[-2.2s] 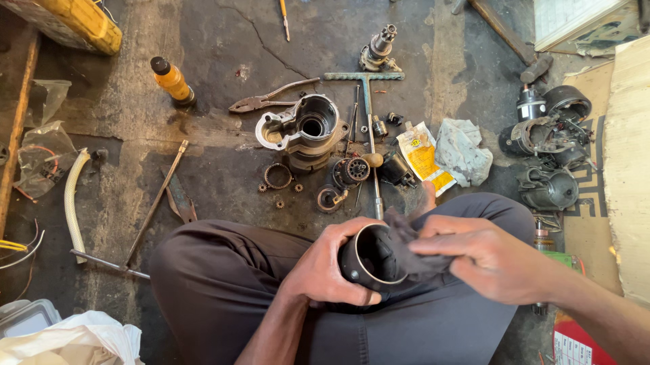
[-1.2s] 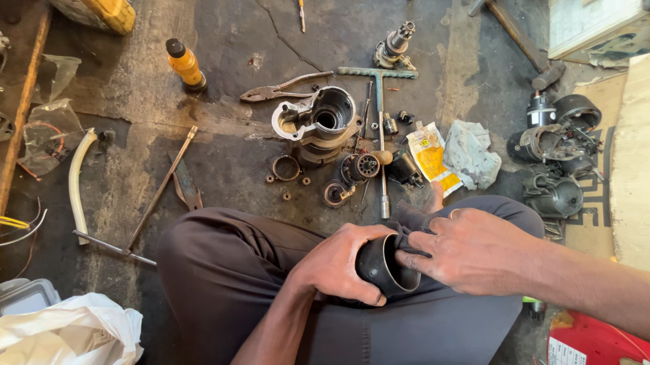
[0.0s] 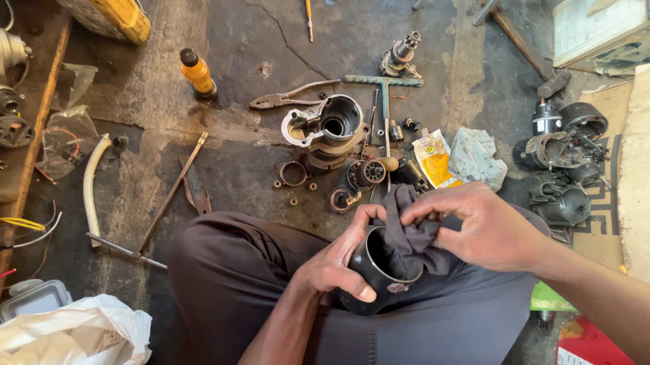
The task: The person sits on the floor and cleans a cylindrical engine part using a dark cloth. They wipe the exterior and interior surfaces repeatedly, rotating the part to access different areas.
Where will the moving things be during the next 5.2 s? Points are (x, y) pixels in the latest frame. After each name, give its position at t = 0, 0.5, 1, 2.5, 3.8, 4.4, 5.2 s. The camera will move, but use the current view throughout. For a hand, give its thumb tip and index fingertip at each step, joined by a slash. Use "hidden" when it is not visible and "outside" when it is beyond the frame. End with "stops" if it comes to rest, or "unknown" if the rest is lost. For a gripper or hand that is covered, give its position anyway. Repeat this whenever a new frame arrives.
black cylindrical motor housing: (380, 270) (388, 247) (387, 250) (385, 250) (373, 231) (369, 241) (359, 223)
dark grey cloth: (412, 231) (446, 252) (411, 225) (412, 253) (413, 281) (436, 284) (379, 282)
left hand: (368, 295)/(390, 218) (388, 277)/(373, 205) (387, 277)/(380, 215) (376, 265)/(381, 227) (382, 245)/(378, 203) (386, 245)/(367, 203) (365, 229)/(367, 198)
right hand: (435, 233)/(411, 218) (490, 272)/(448, 252) (440, 258)/(402, 235) (426, 284)/(400, 257) (446, 269)/(420, 250) (470, 280)/(434, 256) (399, 276)/(377, 244)

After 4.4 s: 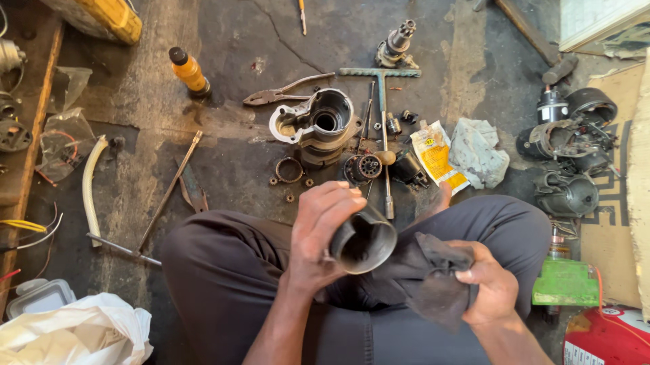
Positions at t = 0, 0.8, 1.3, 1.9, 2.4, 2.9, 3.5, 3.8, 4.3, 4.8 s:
black cylindrical motor housing: (361, 237) (351, 219) (352, 219) (355, 220) (359, 222) (365, 225) (364, 225) (370, 232) (358, 226) (371, 234)
dark grey cloth: (435, 279) (375, 278) (374, 278) (379, 278) (434, 263) (388, 270) (385, 277) (416, 282) (435, 272) (442, 278)
left hand: (379, 241)/(357, 200) (358, 225)/(359, 194) (358, 225)/(365, 200) (362, 230)/(366, 199) (375, 229)/(354, 188) (367, 233)/(361, 192) (366, 240)/(375, 204) (370, 238)/(373, 201) (383, 239)/(352, 192) (381, 249)/(369, 198)
right hand: (469, 274)/(432, 251) (394, 272)/(372, 240) (391, 268)/(369, 240) (399, 268)/(385, 247) (474, 255)/(451, 227) (417, 263)/(393, 230) (414, 273)/(387, 242) (449, 275)/(411, 257) (479, 254)/(454, 244) (486, 263)/(452, 247)

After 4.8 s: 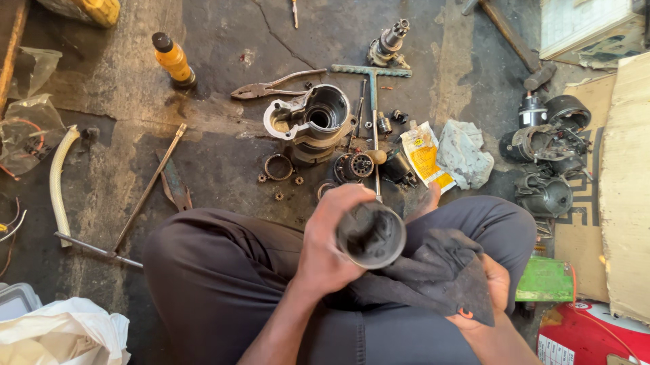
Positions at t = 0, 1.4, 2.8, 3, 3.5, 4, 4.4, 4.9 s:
black cylindrical motor housing: (368, 232) (373, 235) (362, 225) (360, 223) (345, 216) (357, 227) stops
dark grey cloth: (432, 276) (385, 280) (371, 281) (365, 284) (381, 292) (422, 286) (400, 281) (371, 284)
left hand: (376, 247)/(368, 195) (362, 247)/(381, 208) (365, 226)/(370, 216) (365, 227)/(371, 216) (369, 221)/(328, 184) (371, 237)/(349, 192) (371, 231)/(363, 201) (353, 225)/(366, 211)
right hand: (474, 261)/(443, 245) (418, 274)/(394, 244) (389, 276)/(375, 253) (382, 275)/(376, 263) (408, 267)/(384, 256) (465, 268)/(445, 253) (421, 269)/(405, 244) (385, 273)/(375, 243)

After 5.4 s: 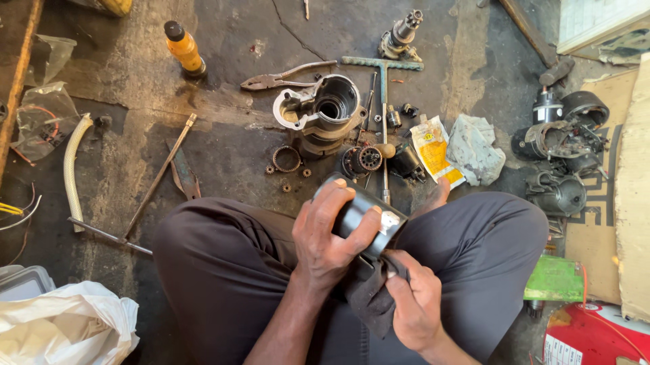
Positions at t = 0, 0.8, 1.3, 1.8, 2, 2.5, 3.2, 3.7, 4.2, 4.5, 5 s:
black cylindrical motor housing: (365, 218) (344, 211) (367, 222) (360, 218) (361, 219) (370, 220) (364, 231) (345, 229) (322, 204) (324, 203) (342, 215)
dark grey cloth: (374, 294) (423, 282) (412, 280) (378, 281) (371, 289) (386, 285) (431, 254) (462, 231) (423, 222) (402, 211) (398, 163)
left hand: (367, 221)/(377, 212) (373, 232)/(332, 180) (389, 234)/(362, 197) (370, 223)/(363, 209) (371, 218)/(367, 206) (374, 220)/(377, 209) (385, 235)/(348, 209) (376, 236)/(326, 208) (350, 205)/(300, 188) (348, 200)/(301, 183) (370, 239)/(353, 182)
right hand: (391, 278)/(375, 263) (450, 256)/(430, 244) (445, 282)/(423, 248) (390, 269)/(380, 239) (389, 266)/(376, 247) (405, 259)/(388, 255) (467, 256)/(442, 214) (462, 219)/(430, 206) (444, 206)/(417, 192) (432, 192)/(412, 175) (474, 155)/(431, 131)

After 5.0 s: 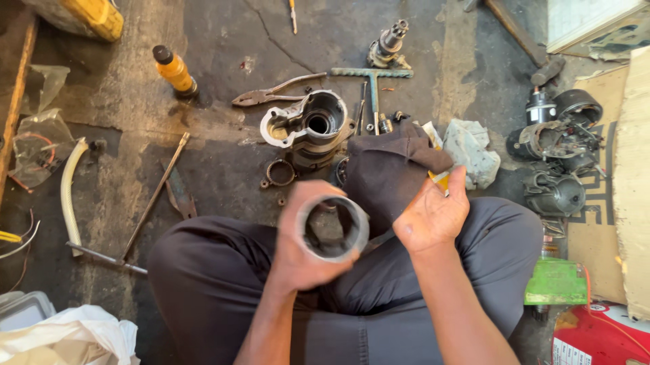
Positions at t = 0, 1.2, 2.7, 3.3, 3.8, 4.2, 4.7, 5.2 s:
black cylindrical motor housing: (331, 227) (380, 249) (357, 241) (354, 229) (340, 218) (336, 223) (336, 221) (323, 211)
dark grey cloth: (388, 172) (424, 147) (426, 224) (381, 206) (385, 264) (419, 247) (354, 261) (366, 247)
left hand: (360, 250)/(340, 194) (372, 284)/(394, 230) (347, 261)/(365, 210) (341, 242)/(360, 203) (337, 232)/(342, 192) (344, 231)/(338, 193) (331, 240)/(342, 191) (332, 225)/(320, 179)
right hand: (461, 161)/(418, 140) (500, 181)/(468, 124) (451, 257)/(458, 251) (384, 265)/(371, 248) (416, 254)/(379, 242) (472, 254)/(422, 231) (353, 238)/(345, 222) (418, 210)/(402, 199)

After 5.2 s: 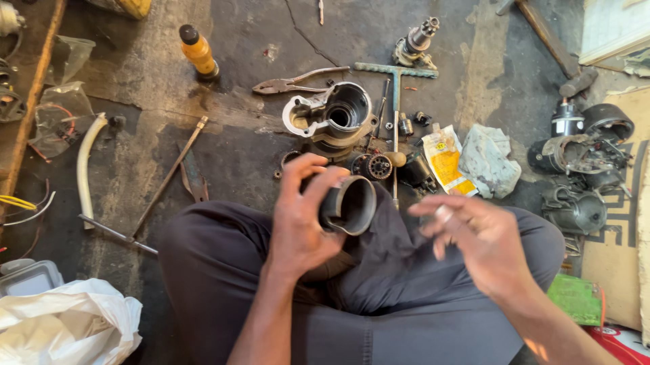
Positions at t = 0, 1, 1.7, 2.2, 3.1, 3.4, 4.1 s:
black cylindrical motor housing: (343, 203) (283, 192) (293, 200) (291, 201) (358, 231) (358, 229) (369, 229)
dark grey cloth: (384, 243) (350, 207) (434, 200) (430, 212) (370, 271) (358, 263) (360, 276)
left hand: (350, 218)/(343, 170) (305, 203)/(273, 159) (308, 213)/(291, 168) (313, 216)/(295, 172) (346, 252)/(367, 203) (352, 246)/(367, 199) (347, 249)/(377, 206)
right hand: (440, 211)/(423, 198) (381, 225)/(387, 220) (490, 178)/(483, 169) (458, 209)/(429, 189) (388, 282)/(373, 253) (379, 260)/(376, 252) (379, 272)/(356, 254)

